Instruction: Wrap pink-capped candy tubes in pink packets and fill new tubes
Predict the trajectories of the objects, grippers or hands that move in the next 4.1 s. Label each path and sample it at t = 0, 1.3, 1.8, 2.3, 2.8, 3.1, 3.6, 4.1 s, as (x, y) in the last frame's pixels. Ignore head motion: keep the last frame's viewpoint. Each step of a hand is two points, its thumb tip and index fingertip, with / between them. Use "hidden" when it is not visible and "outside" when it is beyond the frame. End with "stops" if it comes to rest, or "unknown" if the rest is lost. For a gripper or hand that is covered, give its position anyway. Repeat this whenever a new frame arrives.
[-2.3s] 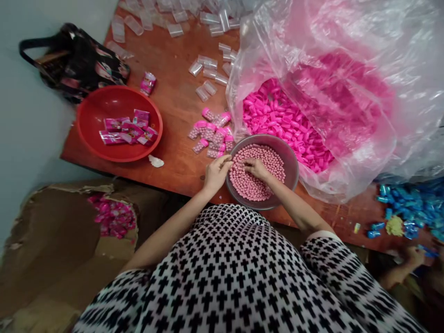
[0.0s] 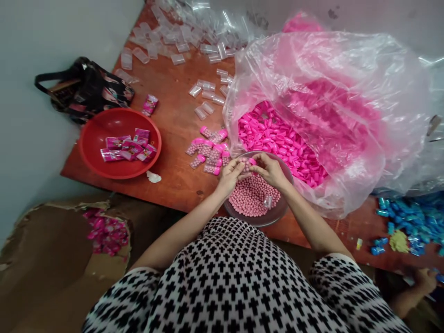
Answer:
clear candy tube: (244, 167) (247, 180) (245, 190) (234, 162) hidden hidden hidden hidden
pink tube cap: hidden hidden (251, 188) (242, 160) hidden hidden hidden hidden
bunch of empty clear tubes: (207, 94) (207, 94) (207, 94) (207, 94) (207, 94) (205, 89) (209, 76) (207, 68)
left hand: (245, 163)/(245, 162) (250, 180)/(253, 170) (247, 189)/(253, 183) (234, 164)/(236, 157) (203, 120)/(199, 107) (212, 106)/(198, 84) (205, 67)/(201, 63) (196, 51)/(205, 54)

